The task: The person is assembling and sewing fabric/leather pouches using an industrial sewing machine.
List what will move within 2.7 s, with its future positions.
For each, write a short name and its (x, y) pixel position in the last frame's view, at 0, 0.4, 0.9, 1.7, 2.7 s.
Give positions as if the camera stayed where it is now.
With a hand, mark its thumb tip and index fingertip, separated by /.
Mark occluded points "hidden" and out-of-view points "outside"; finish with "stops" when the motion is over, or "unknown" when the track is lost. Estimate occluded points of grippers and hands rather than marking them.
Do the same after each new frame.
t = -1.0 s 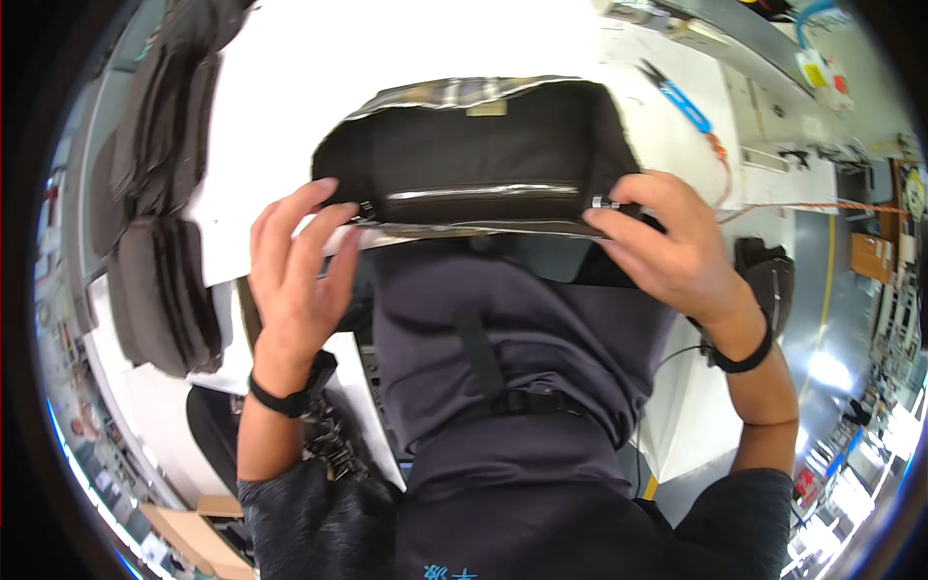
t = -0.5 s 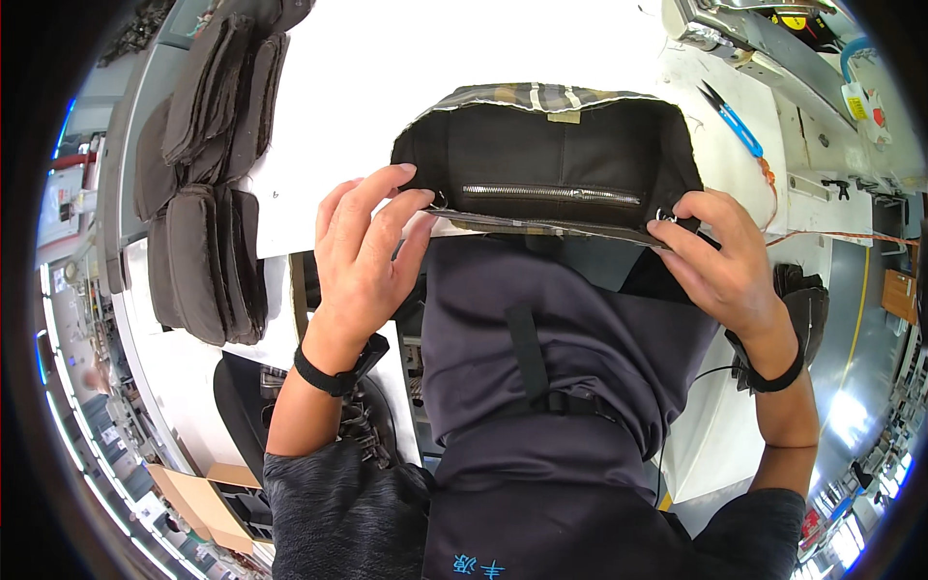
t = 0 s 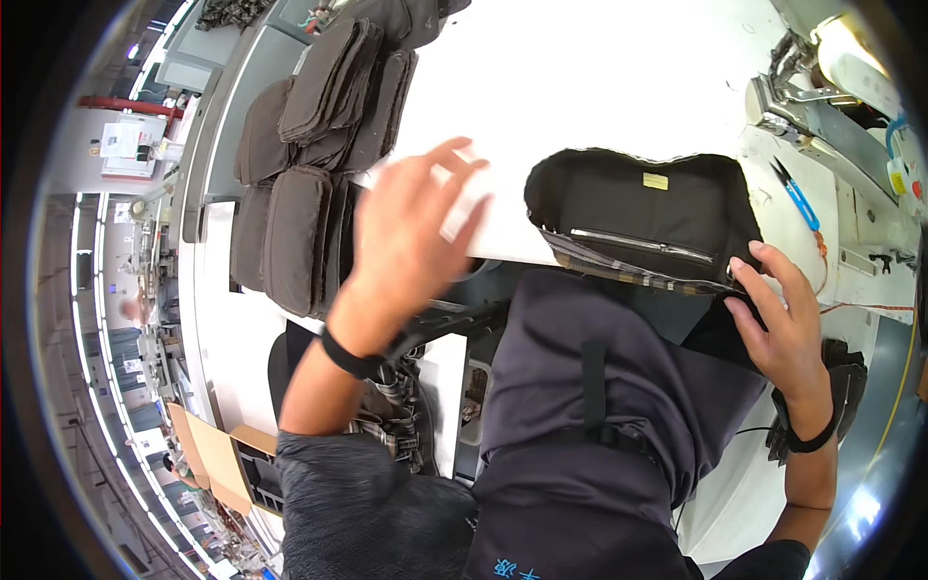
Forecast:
plaid pouch panel with white label: (325, 80) (331, 74) (365, 44) (628, 377) (622, 257)
left hand: (466, 190)/(473, 159) (320, 87)/(307, 83) (278, 53)/(292, 29) (627, 342)/(636, 311) (589, 183)/(582, 174)
right hand: (736, 302)/(737, 263) (756, 331)/(768, 294) (775, 341)/(794, 304) (684, 356)/(680, 340) (679, 213)/(695, 209)

